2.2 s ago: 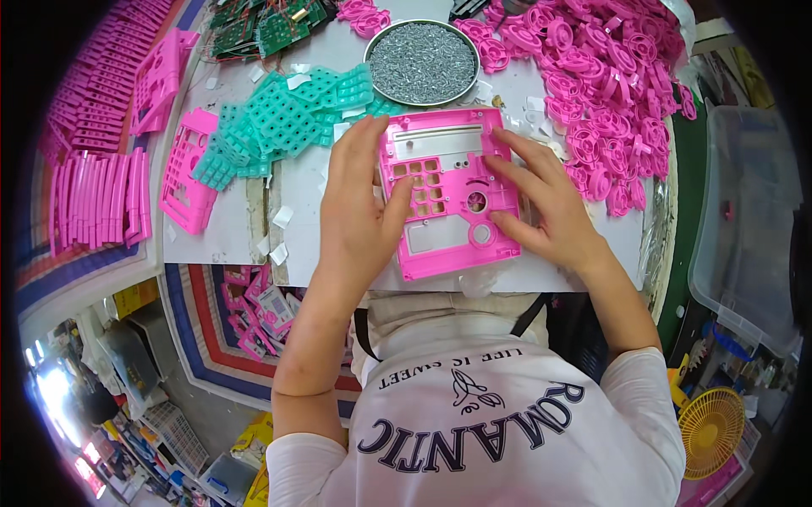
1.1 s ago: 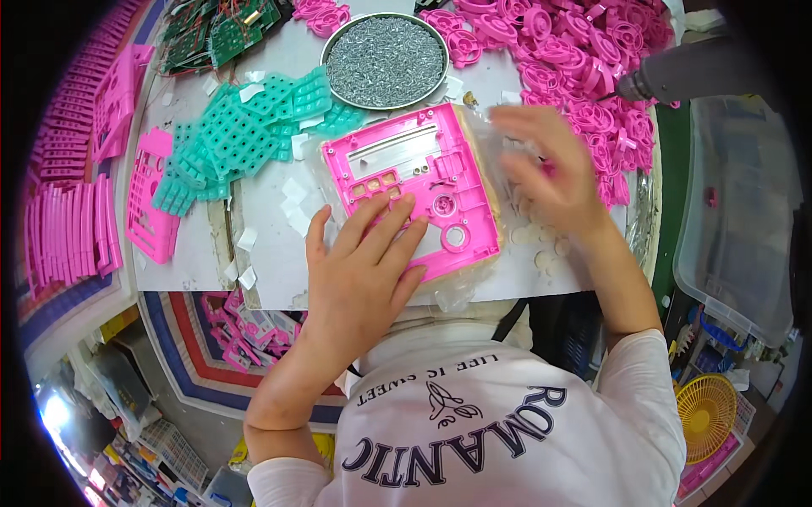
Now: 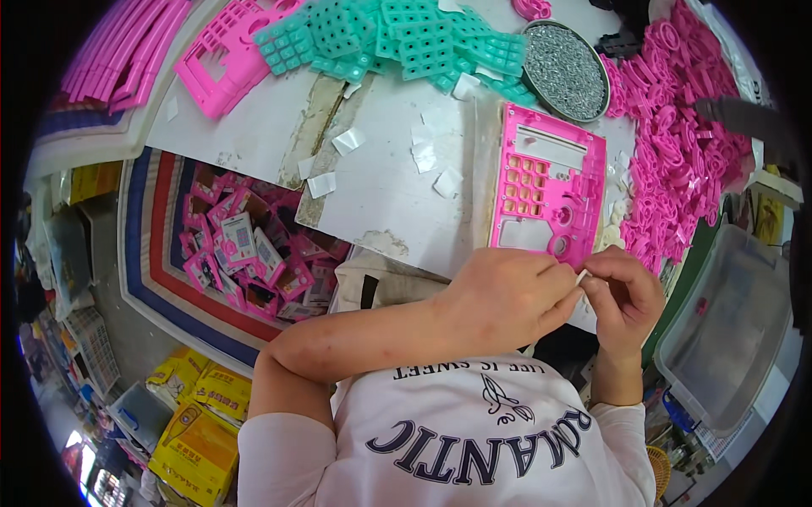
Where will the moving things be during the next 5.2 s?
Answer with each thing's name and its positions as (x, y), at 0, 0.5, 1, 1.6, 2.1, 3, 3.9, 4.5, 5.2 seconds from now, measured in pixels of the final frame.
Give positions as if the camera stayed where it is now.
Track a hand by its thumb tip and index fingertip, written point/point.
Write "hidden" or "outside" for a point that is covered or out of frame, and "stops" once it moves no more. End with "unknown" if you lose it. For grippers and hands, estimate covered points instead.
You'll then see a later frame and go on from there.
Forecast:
small white plastic disc: (582, 275) (570, 226) (560, 214) stops
grey electric screwdriver: (749, 120) (749, 120) (749, 120) (749, 120) (749, 120) (755, 302) (751, 297) (749, 279) (716, 277)
left hand: (568, 307)/(560, 289) (518, 226)/(546, 167) (516, 224)/(545, 165) (591, 131)/(579, 113) (552, 77)/(540, 69) (572, 254)/(577, 244) (563, 283)/(576, 244) (540, 280)/(557, 225) (539, 269)/(551, 234)
right hand: (584, 279)/(592, 268) (581, 226)/(588, 216) (574, 211)/(581, 198) (570, 213)/(583, 202) (779, 220)/(783, 193) (726, 342)/(745, 282) (702, 337)/(718, 278) (715, 307)/(727, 242) (602, 240)/(623, 216)

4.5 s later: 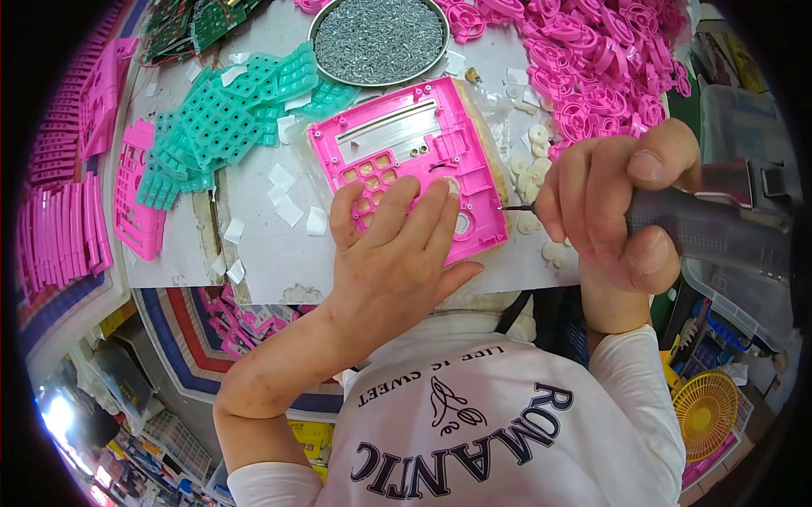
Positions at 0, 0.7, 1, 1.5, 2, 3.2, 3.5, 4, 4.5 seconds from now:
pink plastic toy front panel: (411, 171) (402, 166) (408, 187) (408, 187) (409, 177) (434, 220) (455, 284) (429, 173) (410, 177)
grey electric screwdriver: (679, 226) (622, 215) (715, 215) (678, 80) outside stops
left hand: (465, 266)/(450, 202) (456, 256)/(450, 214) (408, 255)/(411, 211) (351, 282)/(347, 282) (384, 271)/(372, 273) (435, 283)/(265, 133) (438, 300)/(356, 254) (301, 165)/(213, 112) (409, 279)/(407, 246)
right hand: (658, 265)/(644, 126) (448, 222)/(469, 173) (642, 246)/(628, 93) (582, 80)/outside (429, 292)/(427, 269) (572, 299)/(576, 242) (519, 314)/(529, 257) (432, 268)/(420, 213) (466, 247)/(437, 176)

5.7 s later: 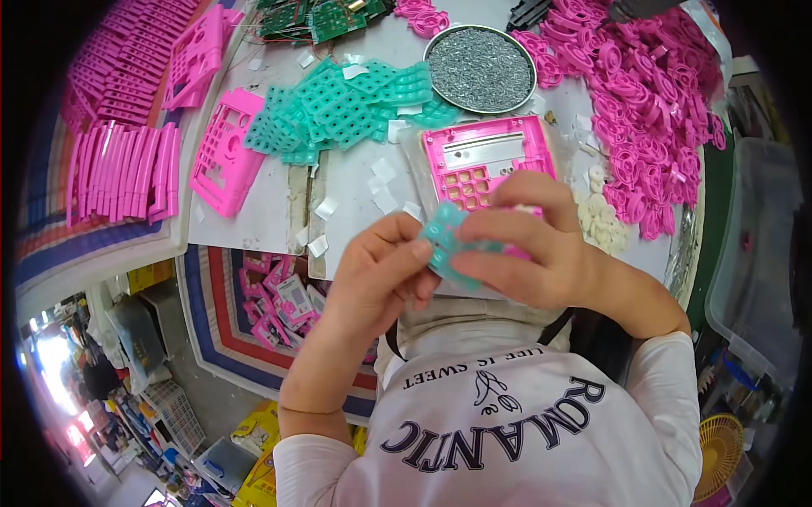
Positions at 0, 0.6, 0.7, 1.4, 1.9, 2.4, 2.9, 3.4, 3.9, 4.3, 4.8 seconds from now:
teal rubber keypad: (457, 246) (469, 203) (469, 204) (463, 201) stops
brown and green circuit board with wires: hidden hidden hidden hidden hidden hidden (257, 13) (383, 59) (322, 33) (258, 69) (103, 232)
left hand: (419, 240)/(426, 243) (399, 256)/(406, 243) (399, 255)/(406, 243) (381, 232)/(383, 222) outside outside (239, 5)/(238, 6) (372, 22)/(371, 27) (273, 24)/(282, 29) (229, 64)/(237, 63) (115, 237)/(128, 216)
right hand: (478, 264)/(463, 254) (471, 197)/(468, 176) (468, 199)/(465, 177) (477, 295)/(465, 197) (476, 292)/(463, 202) (471, 291)/(459, 204) (475, 287)/(461, 201) (476, 287)/(459, 202) (472, 276)/(456, 205) (466, 274)/(452, 234) (524, 179)/(522, 159)

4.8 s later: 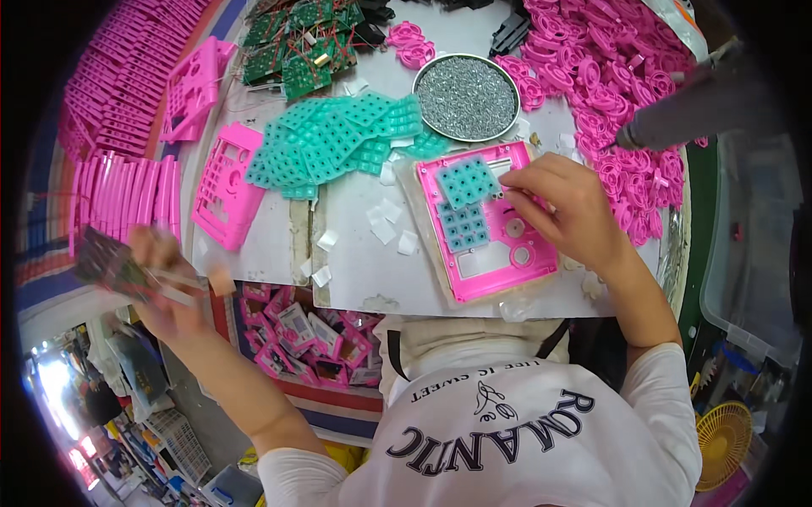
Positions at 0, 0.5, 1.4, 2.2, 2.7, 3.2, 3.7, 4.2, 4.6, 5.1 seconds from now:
teal rubber keypad: (468, 183) (411, 105) hidden hidden hidden hidden hidden hidden hidden hidden
brown and green circuit board with wires: (112, 264) (309, 295) (390, 285) (294, 324) (352, 309) (460, 380) (500, 314) (480, 220) (476, 216) (468, 219)
left hand: (123, 269)/(135, 248) (288, 307)/(298, 285) (378, 311)/(383, 271) (285, 351)/(295, 314) (350, 332)/(365, 286) (465, 393)/(480, 362) (478, 350)/(482, 294) (477, 364)/(458, 270) (467, 305)/(461, 249) (467, 315)/(464, 252)
right hand: (512, 201)/(509, 183) (440, 135)/(428, 90) (400, 283)/(402, 273) (406, 302)/(387, 290) (396, 285)/(388, 312) (507, 426)/(464, 324) (507, 321)/(489, 276) (476, 219)/(466, 182) (473, 215)/(461, 171) (486, 282)/(481, 229)

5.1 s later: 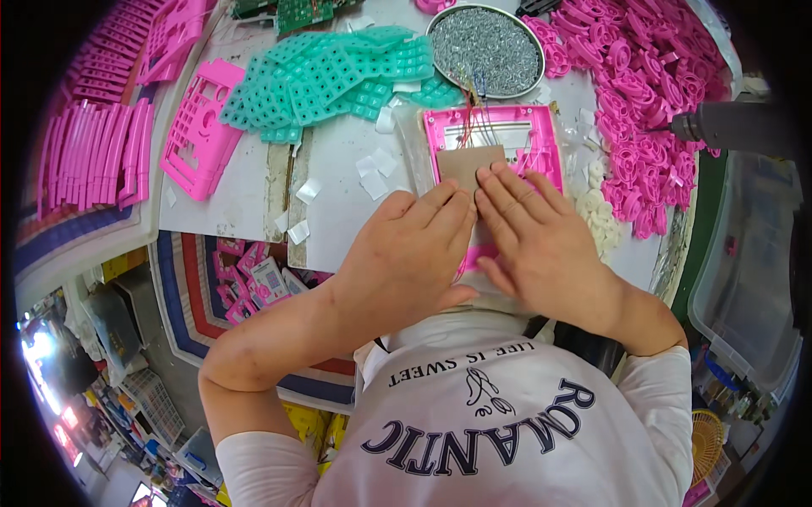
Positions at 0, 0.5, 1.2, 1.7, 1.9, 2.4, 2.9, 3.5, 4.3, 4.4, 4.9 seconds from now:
grey electric screwdriver: (730, 125) (730, 125) (696, 34) (707, 259) (705, 269) (705, 271) (687, 163) (685, 152) (692, 230) (692, 230) (675, 234)
left hand: (461, 289)/(465, 217) (465, 58)/(463, 48) (465, 25)/(453, 16) (490, 241)/(496, 232) (492, 243)/(497, 235) (494, 240)/(497, 236) (470, 213)/(453, 217) (470, 226)/(467, 224) (498, 213)/(492, 203) (500, 212)/(493, 201) (468, 46)/(458, 45)

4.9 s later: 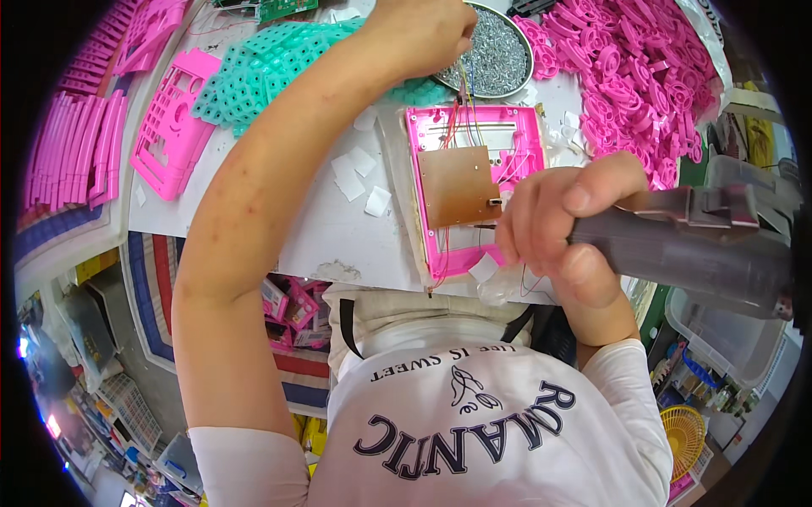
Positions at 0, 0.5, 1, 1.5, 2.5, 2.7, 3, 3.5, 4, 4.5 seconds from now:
grey electric screwdriver: (666, 243) (622, 259) (663, 257) (684, 265) (682, 303) (674, 293) (669, 251) (625, 277) (653, 277) (611, 143)
left hand: (452, 43)/(442, 42) (438, 29)/(421, 40) (455, 239)/(447, 246) (457, 246)/(448, 251) (466, 245)/(467, 234) (465, 253)/(463, 244) (425, 218)/(422, 214) (425, 230)/(426, 222) (446, 238)/(451, 224) (418, 226)/(396, 192)
right hand: (562, 271)/(571, 183) (474, 258)/(509, 214) (622, 301)/(640, 169) (645, 307)/(675, 184) (623, 369)/(668, 248) (607, 342)/(638, 212) (566, 255)/(582, 174) (482, 277)/(507, 221) (583, 335)/(598, 225) (478, 164)/(492, 108)

